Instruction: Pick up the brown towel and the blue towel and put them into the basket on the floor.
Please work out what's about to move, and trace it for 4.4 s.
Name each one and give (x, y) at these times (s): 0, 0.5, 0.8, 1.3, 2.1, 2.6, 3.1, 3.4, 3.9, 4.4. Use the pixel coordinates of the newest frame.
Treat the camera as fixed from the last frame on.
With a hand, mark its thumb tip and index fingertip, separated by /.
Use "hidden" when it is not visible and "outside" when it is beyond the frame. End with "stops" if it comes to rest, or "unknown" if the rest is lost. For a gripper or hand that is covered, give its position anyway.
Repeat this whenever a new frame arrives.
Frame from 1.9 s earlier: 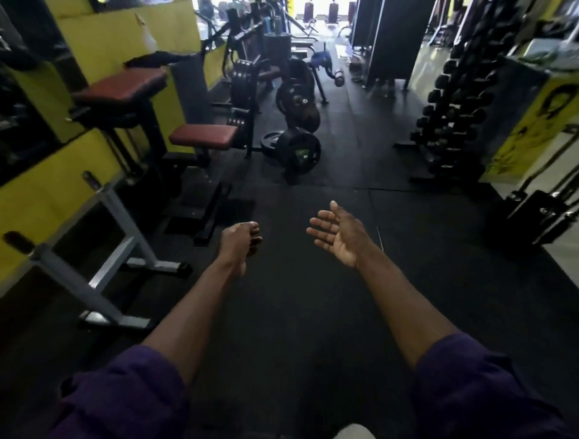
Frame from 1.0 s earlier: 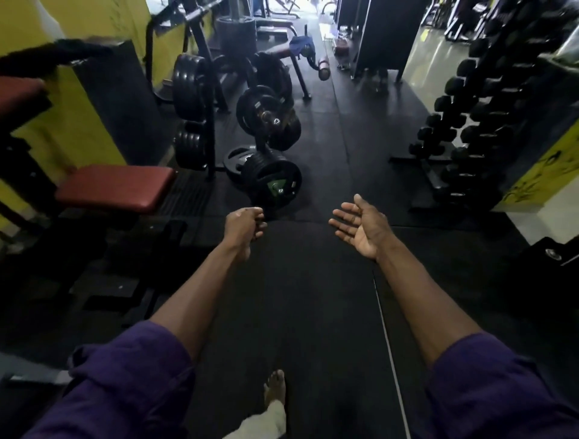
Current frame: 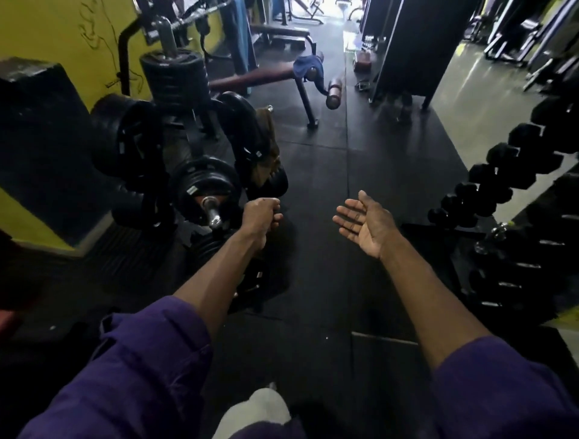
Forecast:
brown towel: (265, 148) (265, 148) (265, 148) (265, 148) (261, 163) (262, 146) (280, 106) (284, 90) stops
left hand: (279, 200)/(282, 201) (296, 128)/(299, 126) (300, 106)/(303, 107) (287, 86)/(291, 86) (266, 115)/(250, 109) (262, 88)/(264, 89) (287, 48)/(287, 47) (292, 40)/(293, 39) (289, 39)/(289, 40) (289, 44)/(286, 45)
right hand: (358, 189)/(344, 200) (348, 115)/(340, 126) (343, 93)/(337, 103) (325, 68)/(321, 77) (289, 79)/(288, 87) (288, 75)/(288, 81) (311, 47)/(310, 53) (317, 39)/(315, 45) (311, 38)/(309, 43) (307, 47)/(308, 49)

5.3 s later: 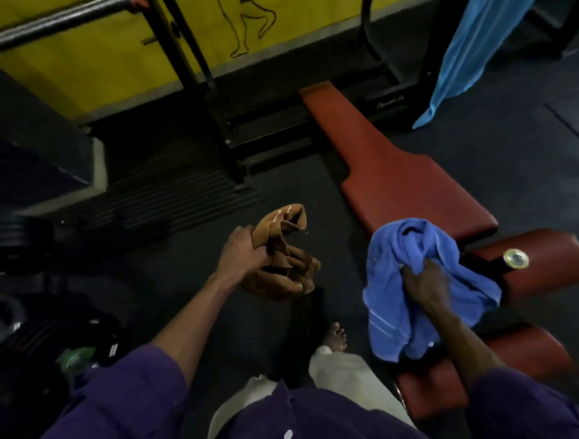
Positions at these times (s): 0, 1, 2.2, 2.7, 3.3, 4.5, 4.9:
brown towel: (282, 256) outside outside outside outside outside outside
small royal blue towel: (416, 281) outside outside outside outside outside outside
left hand: (268, 246)/(263, 241) outside outside outside unknown
right hand: (406, 263)/(412, 275) outside outside outside outside outside outside

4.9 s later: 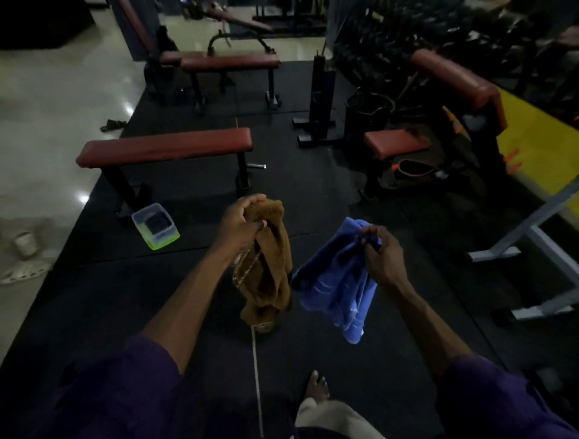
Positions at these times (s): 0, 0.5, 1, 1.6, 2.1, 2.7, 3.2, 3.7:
brown towel: (265, 267) (284, 165) (288, 118) (304, 83) (319, 61) (335, 44) (360, 33) (358, 54)
small royal blue towel: (341, 276) (341, 188) (334, 144) (345, 111) (347, 98) (356, 87) (368, 81) (370, 83)
left hand: (265, 222)/(267, 193) (280, 130)/(272, 110) (288, 89)/(285, 73) (307, 60)/(305, 47) (321, 39)/(322, 29) (343, 20)/(345, 11) (367, 8)/outside (371, 30)/(375, 29)
right hand: (365, 240)/(361, 226) (351, 150)/(357, 139) (344, 106)/(351, 99) (354, 77)/(356, 72) (354, 65)/(358, 60) (365, 53)/(371, 51) (379, 47)/(384, 46) (380, 52)/(385, 51)

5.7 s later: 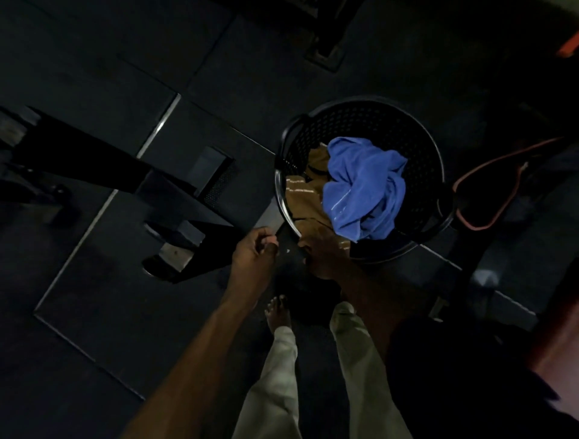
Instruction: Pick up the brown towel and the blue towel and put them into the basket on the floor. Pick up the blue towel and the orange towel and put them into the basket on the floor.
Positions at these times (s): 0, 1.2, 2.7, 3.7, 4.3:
left hand: (271, 242)/(274, 234) (352, 161)/(363, 156) unknown
right hand: (311, 251)/(311, 241) (440, 216)/(430, 217) unknown

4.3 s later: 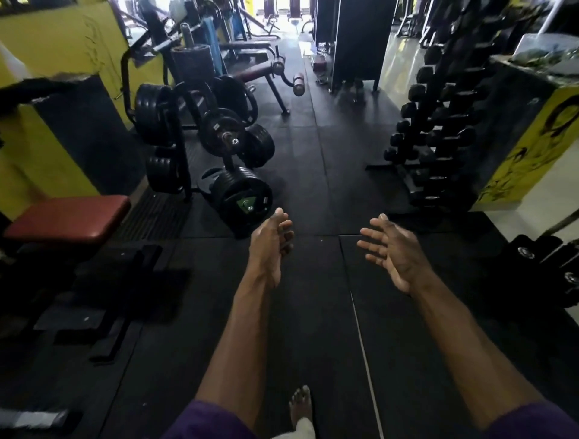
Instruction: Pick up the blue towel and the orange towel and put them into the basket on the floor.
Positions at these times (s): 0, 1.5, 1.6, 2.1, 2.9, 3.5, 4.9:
left hand: (284, 207)/(294, 214) (324, 63)/(326, 67) (323, 60)/(325, 63) (319, 47)/(321, 51) (316, 32)/(317, 34) (318, 25)/(319, 29) (305, 15)/(307, 17)
right hand: (380, 211)/(366, 217) (357, 61)/(353, 71) (354, 60)/(351, 69) (348, 47)/(345, 54) (339, 30)/(336, 37) (337, 22)/(335, 29) (319, 10)/(317, 15)

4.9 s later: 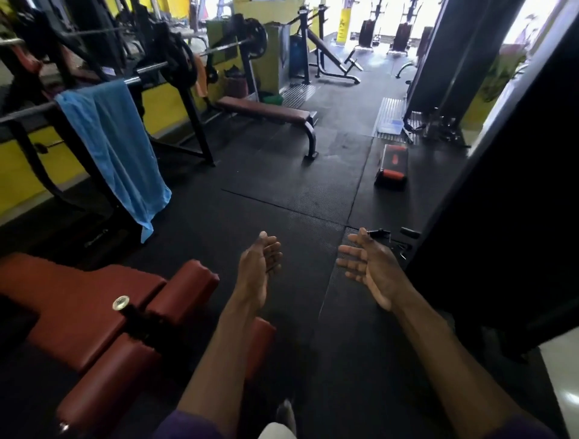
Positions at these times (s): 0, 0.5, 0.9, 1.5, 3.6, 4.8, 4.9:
long light blue towel: (120, 152) (120, 152) (120, 152) (120, 152) (109, 136) (122, 116) (123, 111)
left hand: (266, 235)/(281, 242) (234, 150)/(258, 162) (217, 138)/(222, 141) (182, 109)/(185, 111) (101, 120)/(99, 127) (143, 97)/(130, 104) (142, 94)/(118, 98)
right hand: (361, 229)/(346, 238) (305, 144)/(298, 156) (259, 115)/(255, 127) (214, 86)/(211, 96) (144, 85)/(146, 92) (162, 83)/(162, 90) (162, 83)/(162, 90)

